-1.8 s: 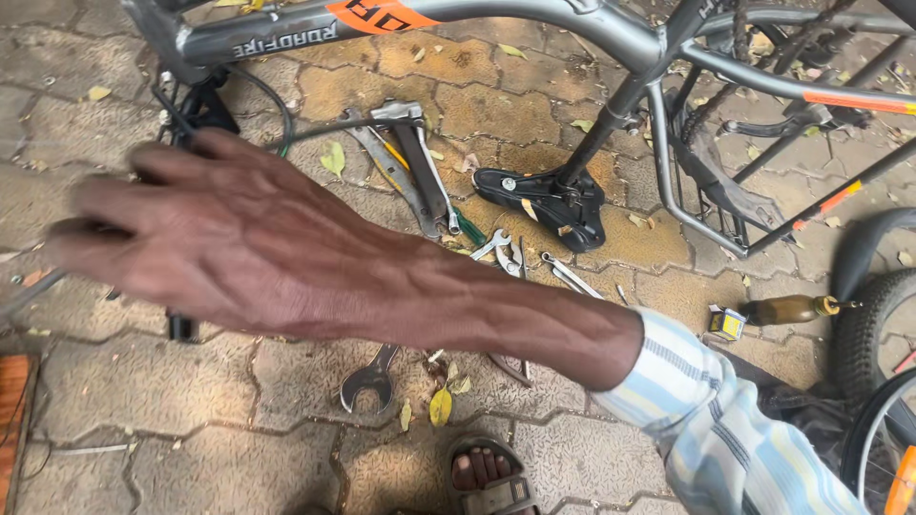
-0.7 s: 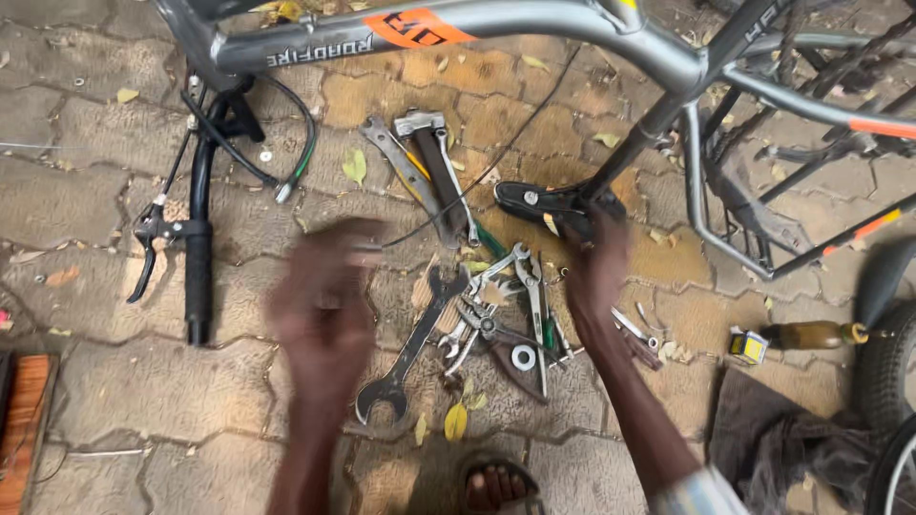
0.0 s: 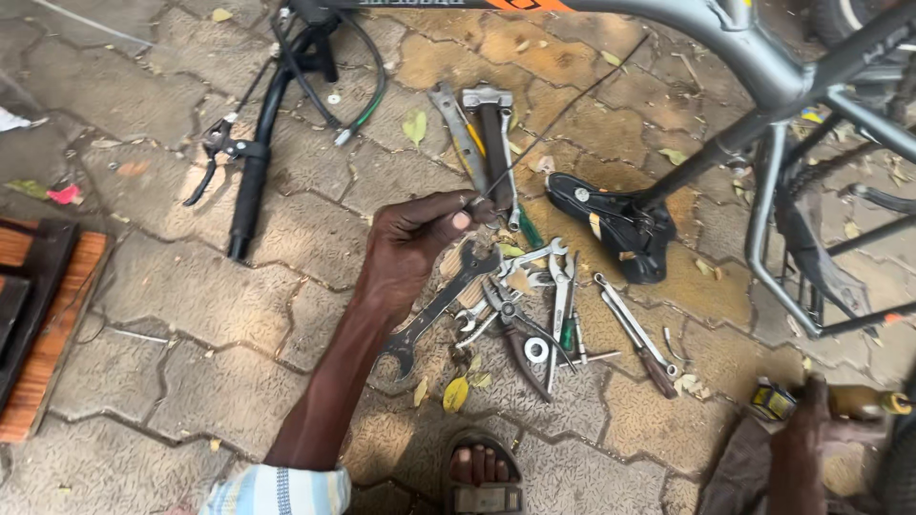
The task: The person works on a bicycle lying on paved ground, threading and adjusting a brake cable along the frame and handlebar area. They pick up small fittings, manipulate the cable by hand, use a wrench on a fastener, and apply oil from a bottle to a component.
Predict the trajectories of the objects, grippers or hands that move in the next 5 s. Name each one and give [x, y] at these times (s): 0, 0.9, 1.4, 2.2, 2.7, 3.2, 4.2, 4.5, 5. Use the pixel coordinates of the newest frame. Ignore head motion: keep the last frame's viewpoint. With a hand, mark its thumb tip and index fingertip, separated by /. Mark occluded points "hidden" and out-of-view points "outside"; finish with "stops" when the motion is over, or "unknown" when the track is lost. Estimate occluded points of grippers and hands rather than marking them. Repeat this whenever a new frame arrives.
oil bottle with yellow cap and nozzle: [852, 402] [594, 179] [594, 164] [597, 165] [600, 170] [600, 164] [602, 163] [603, 160] [600, 167]
left hand: [468, 223]/[480, 200] [482, 218]/[493, 201] [492, 215]/[499, 199] stops
right hand: [823, 361]/[910, 392] [652, 168]/[636, 147] [657, 169]/[621, 147] [659, 181]/[625, 151] [653, 169]/[619, 149] [658, 177]/[619, 147] [670, 189]/[621, 144] [657, 168]/[620, 144] [663, 175]/[618, 144]

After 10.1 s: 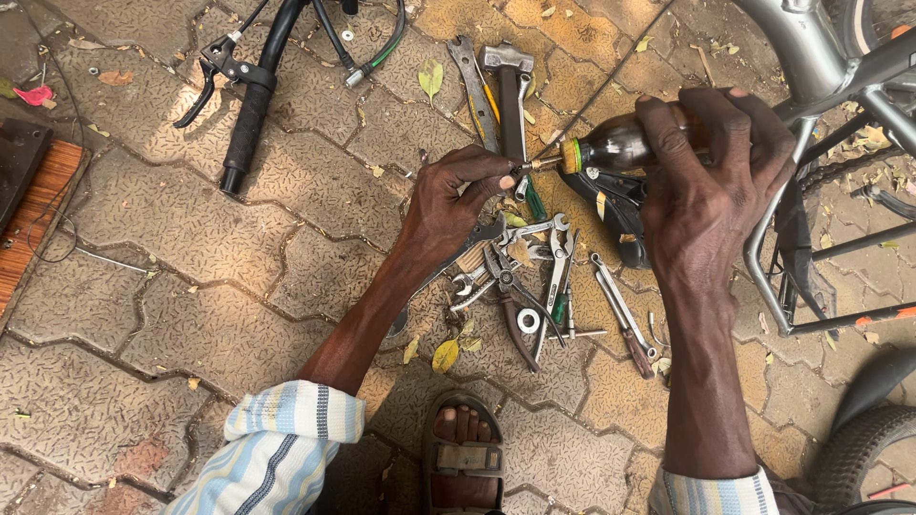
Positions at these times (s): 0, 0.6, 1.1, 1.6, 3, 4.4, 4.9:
black brake cable housing: [598, 90] [599, 87] [602, 87] [600, 86] [599, 87] [584, 68] [564, 69]
oil bottle with yellow cap and nozzle: [657, 139] [655, 136] [655, 137] [655, 135] [652, 136] [743, 350] [743, 350]
left hand: [511, 186]/[517, 172] [510, 186]/[517, 172] [510, 187]/[516, 173] [508, 184]/[517, 170] [508, 183]/[514, 172] [499, 165]/[508, 151] [179, 135]/[115, 144]
right hand: [675, 155]/[642, 122] [669, 146]/[638, 121] [669, 150]/[639, 124] [670, 151]/[639, 122] [653, 146]/[635, 119] [635, 299]/[686, 295] [478, 191]/[472, 180]

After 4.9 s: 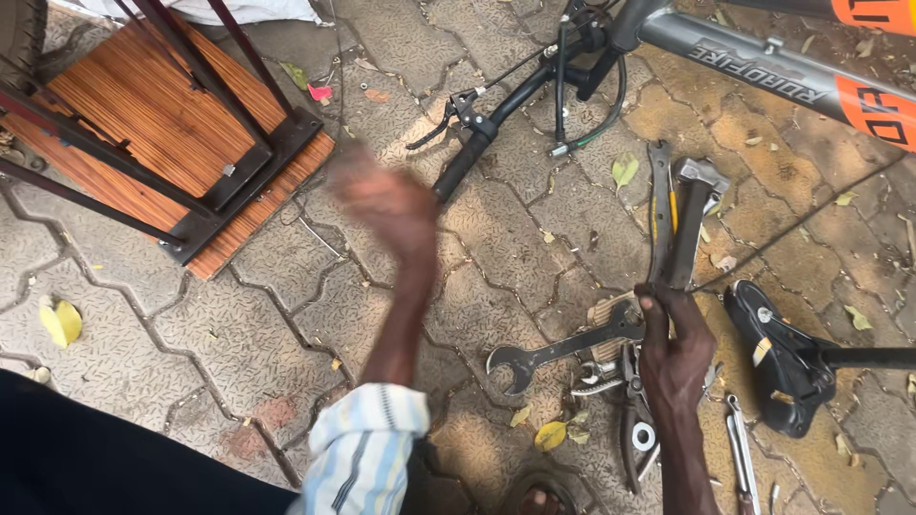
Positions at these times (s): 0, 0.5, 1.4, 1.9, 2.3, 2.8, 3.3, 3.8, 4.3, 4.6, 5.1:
black brake cable housing: [794, 226] [805, 239] [859, 261] [860, 266] [854, 269] [849, 271] [844, 277] [856, 271] [859, 267] [879, 264] [867, 260]
thin steel brake wire: [341, 100] [406, 57] [425, 117] [440, 109] [447, 113] [456, 116] [459, 115] [440, 95] [452, 87] [455, 82] [441, 88]
left hand: [407, 161]/[361, 154] [496, 168]/[515, 178] [639, 292]/[646, 288] [643, 241]/[637, 261] [647, 260]/[652, 275] [651, 264]/[653, 280] [649, 278]/[637, 289] [601, 259]/[605, 274] [598, 250]/[614, 265] [600, 244]/[602, 263] [591, 260]/[596, 264]
right hand: [648, 301]/[643, 289] [644, 303]/[647, 286] [669, 292]/[676, 275] [657, 310]/[665, 279] [658, 313]/[663, 283] [658, 316]/[659, 289] [656, 314]/[653, 291] [663, 294]/[651, 272] [652, 295]/[641, 270] [654, 293]/[640, 272] [666, 295]/[659, 272]

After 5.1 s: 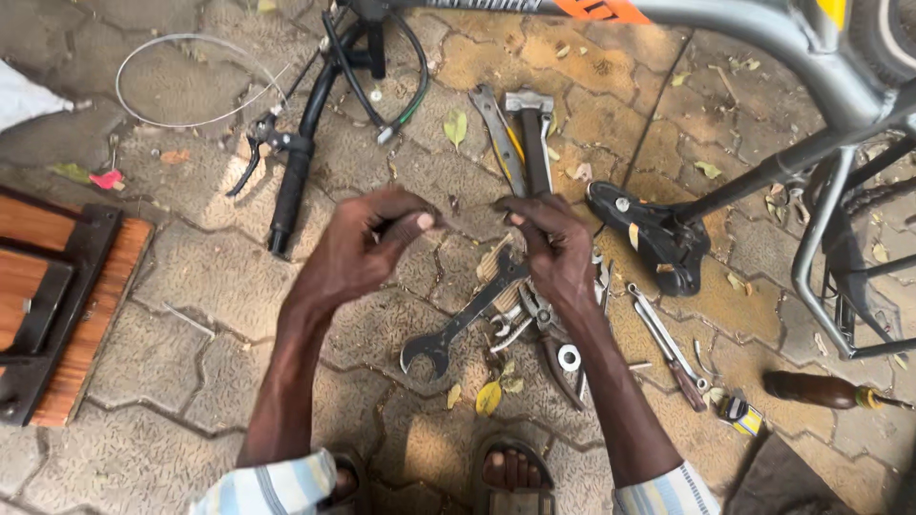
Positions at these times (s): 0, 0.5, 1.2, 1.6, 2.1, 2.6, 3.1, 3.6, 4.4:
black brake cable housing: [648, 122] [641, 140] [645, 133] [642, 139] [638, 143] [641, 144] [641, 140] [633, 146] [630, 146]
thin steel brake wire: [186, 126] [274, 92] [203, 99] [268, 98] [192, 124] [175, 173] [194, 195] [197, 224] [201, 226]
left hand: [425, 227]/[435, 227] [430, 222]/[444, 222] [426, 217]/[436, 211] [437, 212]/[444, 221] [438, 217]/[438, 220] [450, 207]/[449, 223] [453, 214]/[458, 220] [465, 218]/[468, 222] [460, 215]/[460, 230]
right hand: [517, 224]/[499, 207] [508, 232]/[479, 214] [518, 227]/[500, 211] [490, 230]/[481, 219] [494, 229]/[485, 214] [499, 225]/[489, 218] [494, 225]/[489, 213] [497, 219]/[489, 212] [494, 232]/[482, 224]

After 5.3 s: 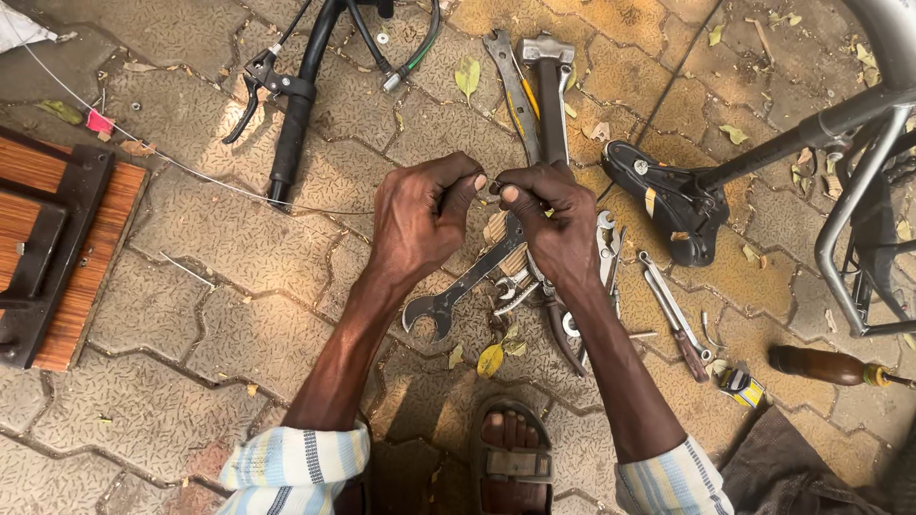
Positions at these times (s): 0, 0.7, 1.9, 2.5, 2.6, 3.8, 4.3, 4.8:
black brake cable housing: [658, 103] [672, 94] [665, 108] [658, 105] [658, 105] [673, 106] [673, 113] [668, 119]
thin steel brake wire: [193, 173] [177, 165] [196, 175] [208, 181] [207, 182] [161, 183] [164, 183] [170, 187]
left hand: [477, 177]/[477, 179] [420, 140]/[424, 146] [475, 172]/[486, 162] [494, 172]/[497, 178] [493, 173]/[494, 182] [482, 189]/[466, 208] [460, 191]/[463, 196] [472, 201]/[466, 214]
right hand: [502, 193]/[499, 183] [543, 180]/[540, 165] [507, 176]/[517, 159] [524, 180]/[526, 162] [524, 184]/[526, 165] [526, 214]/[512, 197] [529, 200]/[514, 180] [526, 214]/[497, 194]

